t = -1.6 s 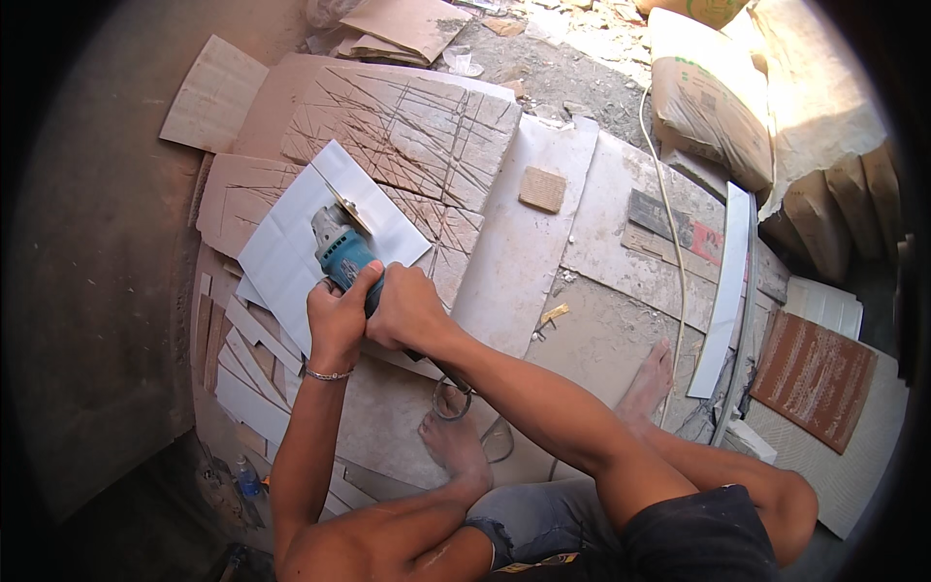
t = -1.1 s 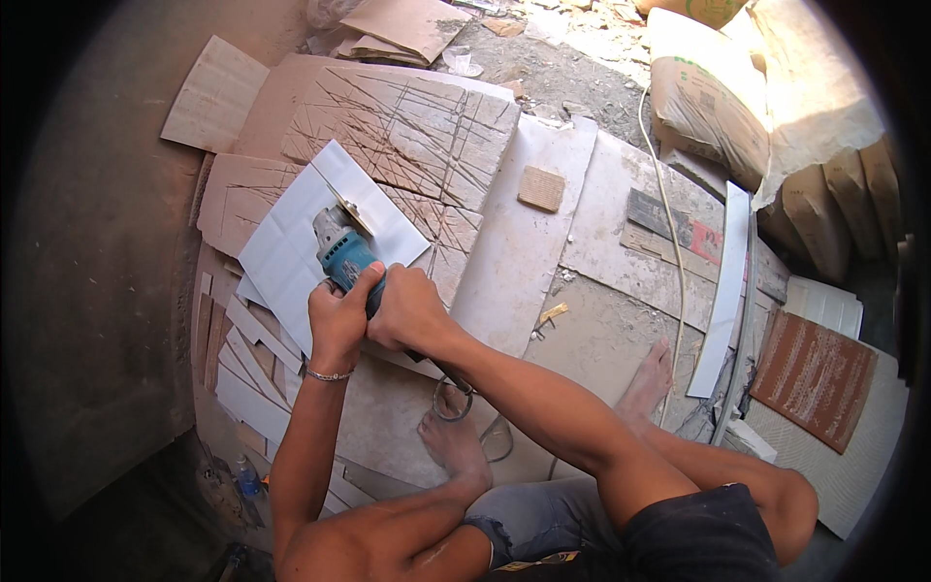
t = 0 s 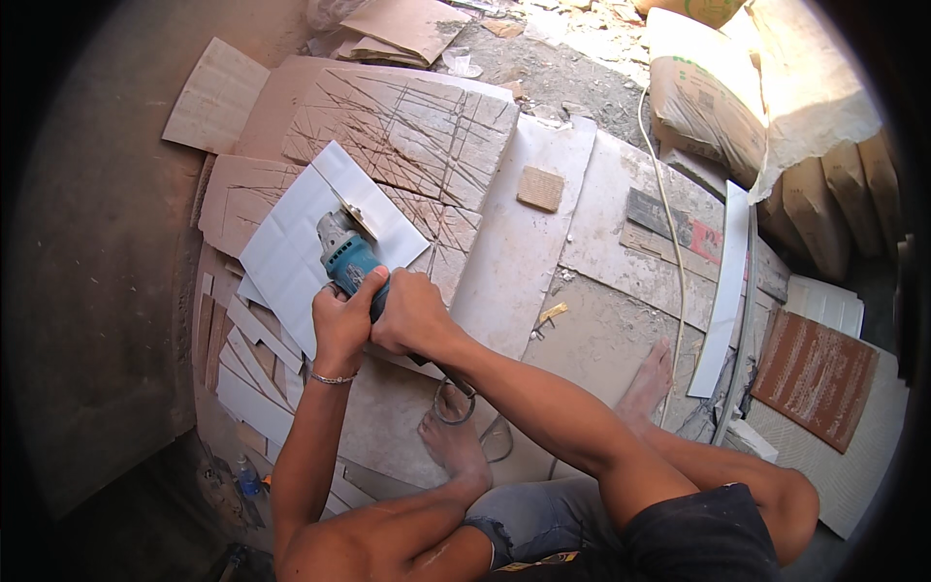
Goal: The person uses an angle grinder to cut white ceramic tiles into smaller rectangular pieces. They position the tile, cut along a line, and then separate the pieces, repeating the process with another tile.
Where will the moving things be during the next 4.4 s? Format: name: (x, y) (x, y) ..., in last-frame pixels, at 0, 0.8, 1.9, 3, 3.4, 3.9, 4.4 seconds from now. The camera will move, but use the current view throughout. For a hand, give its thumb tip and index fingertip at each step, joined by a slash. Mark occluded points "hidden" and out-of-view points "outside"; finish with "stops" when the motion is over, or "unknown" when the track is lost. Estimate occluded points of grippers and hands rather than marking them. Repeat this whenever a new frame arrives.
teal angle grinder: (354, 262) (356, 266) (361, 272) (365, 277) stops
left hand: (380, 269)/(371, 284) (385, 274)/(376, 288) (390, 280)/(380, 292) (395, 286)/(385, 297) stops
right hand: (382, 322)/(399, 302) (387, 327)/(402, 308) (391, 334)/(408, 314) (395, 340)/(412, 317) (397, 341)/(412, 317) stops

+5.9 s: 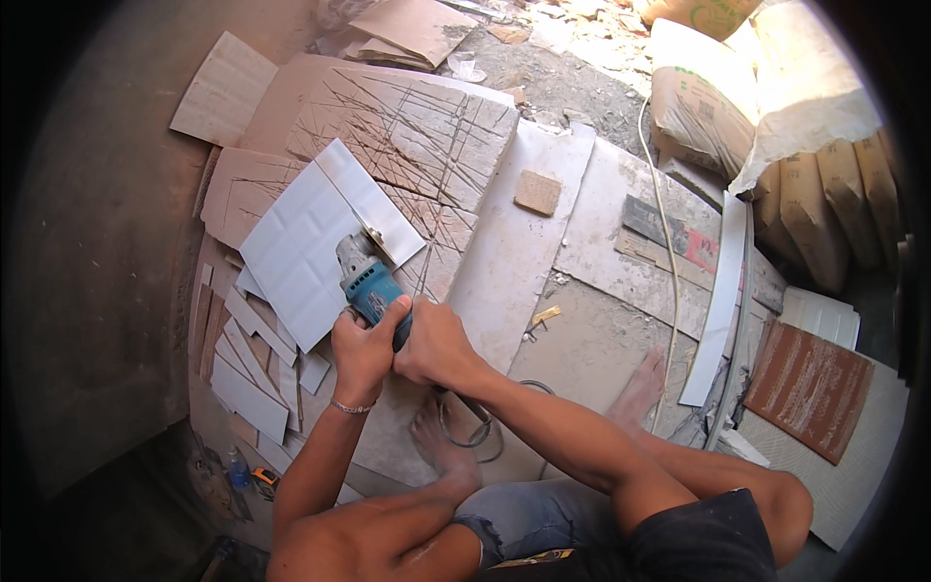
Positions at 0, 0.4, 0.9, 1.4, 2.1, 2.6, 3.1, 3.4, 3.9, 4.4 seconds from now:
teal angle grinder: (372, 287) (375, 292) (379, 298) (380, 297) (379, 296) (381, 298) (374, 295) (347, 297) (386, 279) (464, 232)
left hand: (403, 298)/(389, 306) (408, 302)/(394, 310) (414, 309)/(399, 318) (413, 309)/(399, 317) (411, 305)/(400, 314) (414, 309)/(399, 319) (407, 306)/(391, 310) (377, 308)/(360, 310) (284, 307)/(281, 316) (270, 290)/(289, 296)
right hand: (400, 350)/(418, 323) (405, 349)/(421, 328) (412, 360)/(428, 335) (412, 359)/(428, 333) (408, 357)/(427, 330) (413, 359)/(430, 334) (406, 357)/(423, 329) (386, 358)/(401, 328) (400, 339)/(424, 308) (453, 296)/(477, 276)

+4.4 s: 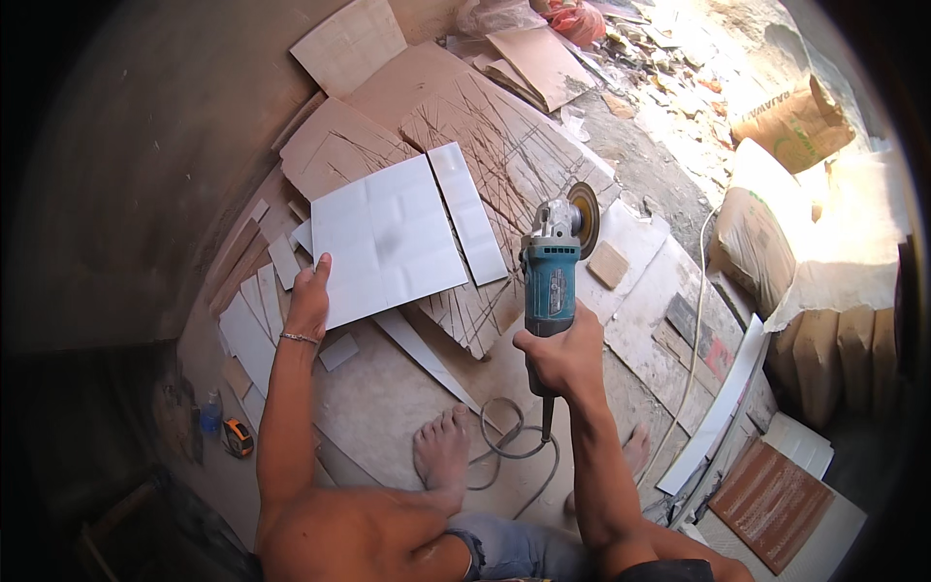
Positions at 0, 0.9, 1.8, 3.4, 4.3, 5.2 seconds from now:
teal angle grinder: (551, 279) (538, 283) (547, 283) (605, 263) (598, 281) (703, 274)
white brick-pattern ceramic tile: (386, 240) (353, 211) (387, 267) (389, 267) (367, 285) (472, 203)
left hand: (327, 254)/(339, 267) (295, 221)/(307, 239) (330, 294)/(345, 297) (417, 239)/(376, 206) (311, 247)/(313, 253) (391, 209)/(399, 200)
right hand: (522, 331)/(546, 321) (514, 336)/(535, 324) (520, 343)/(537, 333) (557, 296)/(576, 289) (560, 317)/(577, 309) (657, 321)/(677, 309)

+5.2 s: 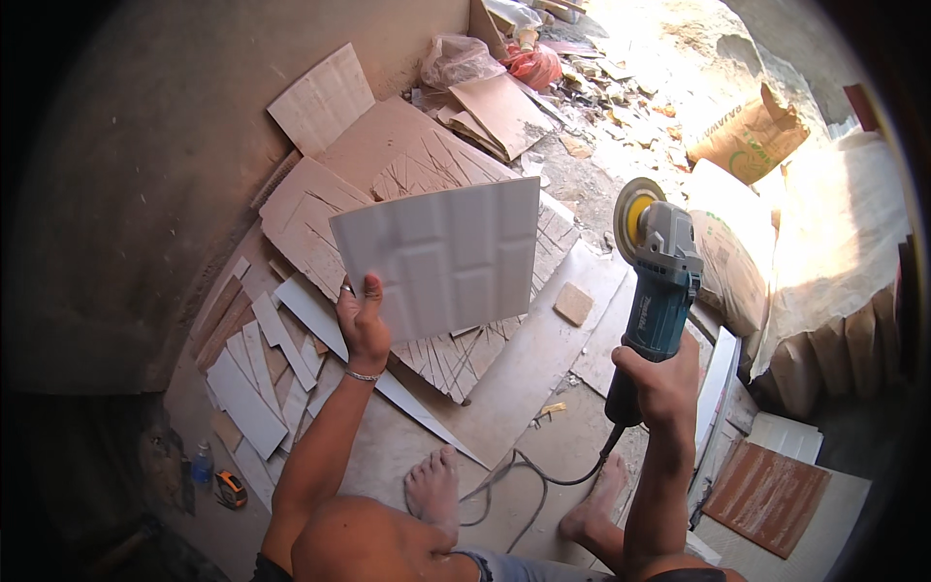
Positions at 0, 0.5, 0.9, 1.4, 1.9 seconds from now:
teal angle grinder: (658, 306) (662, 277) (657, 272) (661, 278) (667, 281)
white brick-pattern ceramic tile: (442, 260) (454, 262) (454, 264) (460, 266) (462, 268)
left hand: (369, 271)/(375, 260) (383, 292)/(379, 273) (381, 295)/(380, 286) (384, 295)/(380, 274) (387, 295)/(381, 272)
right hand: (618, 353)/(636, 340) (644, 337)/(662, 322) (644, 343)/(660, 316) (652, 345)/(669, 324) (657, 349)/(670, 326)

